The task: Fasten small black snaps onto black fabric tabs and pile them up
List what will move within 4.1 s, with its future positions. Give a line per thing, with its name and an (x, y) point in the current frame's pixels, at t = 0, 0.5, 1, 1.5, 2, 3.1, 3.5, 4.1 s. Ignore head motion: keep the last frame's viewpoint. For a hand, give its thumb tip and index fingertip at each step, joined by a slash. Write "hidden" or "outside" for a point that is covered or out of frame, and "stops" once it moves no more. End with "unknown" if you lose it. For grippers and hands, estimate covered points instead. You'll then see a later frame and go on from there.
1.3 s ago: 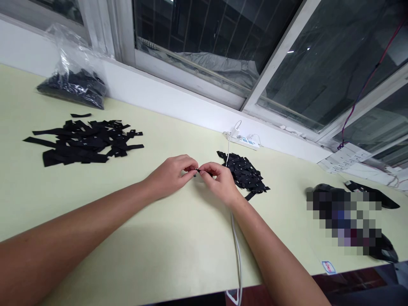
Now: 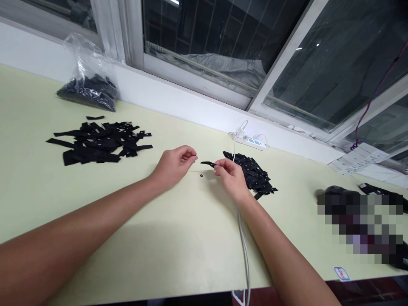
black fabric tab: (208, 164) (210, 169) (208, 169) (210, 170) (214, 172) (211, 173) (214, 176) (207, 174)
small black snap: (201, 176) (201, 176) (201, 176) (201, 176) (201, 176) (220, 162) (228, 156) (207, 171)
left hand: (198, 159)/(198, 159) (206, 171)/(208, 172) (205, 171)/(206, 174) (204, 168)/(208, 173) (202, 169)/(208, 175) (202, 168)/(207, 173) (205, 174)/(209, 179) (202, 173)/(206, 176)
right hand: (215, 167)/(213, 168) (213, 169)/(210, 168) (210, 171)/(209, 171) (213, 171)/(210, 172) (222, 169)/(215, 167) (208, 180)/(210, 184) (227, 159)/(230, 157) (208, 171)/(212, 169)

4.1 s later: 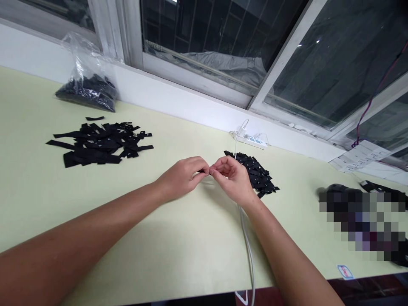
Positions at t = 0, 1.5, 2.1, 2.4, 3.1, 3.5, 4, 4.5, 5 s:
black fabric tab: (209, 173) (212, 179) (208, 170) (209, 168) (213, 164) (248, 165) hidden hidden hidden
left hand: (204, 172)/(208, 176) (205, 173)/(206, 176) (209, 169)/(206, 171) (209, 166)/(207, 166) (207, 163)/(205, 162) (202, 160)/(201, 160) (200, 161)/(200, 160) (158, 147)/(156, 150) (207, 166)/(209, 165)
right hand: (210, 171)/(214, 168) (209, 171)/(215, 172) (210, 172)/(211, 169) (212, 169)/(213, 168) (223, 164)/(224, 162) (251, 165)/(253, 165) (258, 157)/(261, 154) (234, 161)/(236, 157) (214, 170)/(214, 163)

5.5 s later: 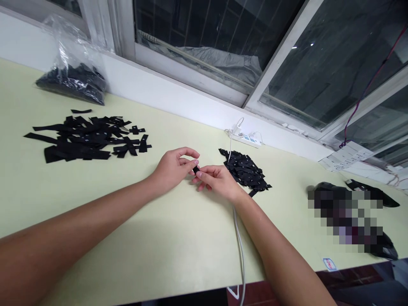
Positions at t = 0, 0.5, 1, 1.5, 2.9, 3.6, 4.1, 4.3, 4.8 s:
left hand: (200, 162)/(199, 159) (202, 165)/(201, 163) (201, 168)/(201, 170) (199, 165)/(198, 168) (193, 157)/(195, 156) (198, 169)/(201, 167) (196, 169)/(202, 170) (194, 170)/(201, 171) (192, 172)/(197, 174)
right hand: (196, 173)/(193, 177) (201, 170)/(204, 174) (202, 171)/(209, 171) (200, 170)/(202, 172) (206, 166)/(206, 169) (203, 170)/(202, 173) (200, 171)/(195, 171) (199, 173)/(192, 172) (199, 174)/(189, 173)

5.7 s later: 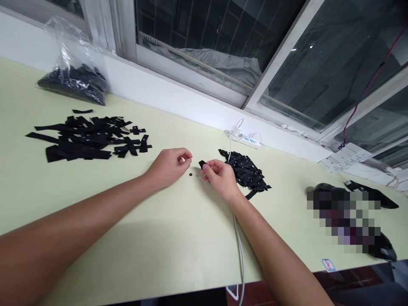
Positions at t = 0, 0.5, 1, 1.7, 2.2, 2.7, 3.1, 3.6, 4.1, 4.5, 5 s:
black fabric tab: (203, 164) (202, 163) (202, 166) (200, 167) (201, 168) (199, 167) (199, 161) (199, 160) (207, 177) (201, 173) (201, 173)
small black snap: (191, 174) (191, 174) (191, 174) (191, 174) (191, 174) (191, 174) (191, 174) (192, 175) (209, 159) (201, 170) (201, 171)
left hand: (192, 160)/(192, 161) (196, 165)/(202, 165) (198, 168)/(199, 170) (199, 168)/(201, 167) (198, 168)/(196, 169) (197, 168)/(196, 169) (194, 162)/(195, 164) (194, 161)/(193, 163) (202, 176)/(203, 180) (200, 171)/(199, 175) (200, 171)/(200, 173)
right hand: (203, 166)/(203, 169) (204, 167)/(203, 166) (202, 169)/(199, 169) (202, 172)/(197, 169) (202, 172)/(197, 172) (203, 172)/(197, 171) (197, 174)/(195, 172) (196, 176)/(192, 178) (213, 161)/(211, 163) (204, 172)/(201, 174) (205, 173)/(199, 175)

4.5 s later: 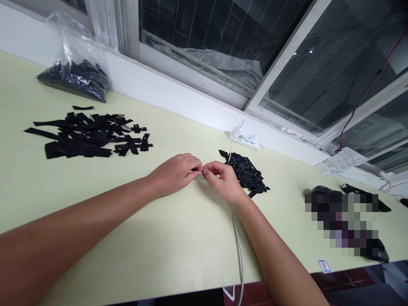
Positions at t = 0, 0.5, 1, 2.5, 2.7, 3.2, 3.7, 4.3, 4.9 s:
black fabric tab: (202, 173) (202, 174) (202, 175) (231, 160) (241, 161) hidden hidden hidden hidden
black fabric tab: hidden hidden hidden hidden hidden hidden hidden (195, 158) (197, 178)
left hand: (201, 172)/(200, 175) (201, 172)/(201, 173) (200, 171)/(197, 174) (202, 168)/(201, 168) (201, 169)/(201, 168) (200, 170)/(200, 168) (153, 138)/(148, 138) (191, 158)/(196, 159) (201, 171)/(201, 177)
right hand: (205, 172)/(202, 174) (206, 174)/(200, 176) (205, 174)/(198, 175) (231, 159)/(232, 159) (241, 161)/(242, 160) (248, 164)/(253, 159) (238, 159)/(240, 155) (221, 160)/(222, 156) (201, 171)/(196, 172)

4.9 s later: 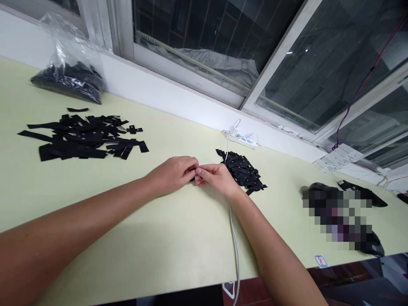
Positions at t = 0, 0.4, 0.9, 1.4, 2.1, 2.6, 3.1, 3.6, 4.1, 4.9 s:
black fabric tab: (193, 178) (194, 168) (191, 168) (202, 161) (201, 163) (205, 165) (206, 167) (202, 172) (203, 172) (205, 169)
left hand: (196, 171)/(197, 176) (193, 167)/(196, 170) (194, 169)/(195, 172) (204, 161)/(206, 164) (205, 163)/(206, 164) (204, 163)/(203, 165) (203, 163)/(205, 164) (206, 167)/(206, 169) (206, 166)/(206, 168) (208, 166)/(210, 165)
right hand: (196, 170)/(192, 172) (197, 169)/(198, 172) (196, 172)/(196, 172) (203, 164)/(202, 166) (206, 163)/(205, 165) (207, 161)/(205, 167) (206, 164)/(206, 166) (205, 167)/(209, 171) (205, 166)/(207, 169) (209, 164)/(208, 167)

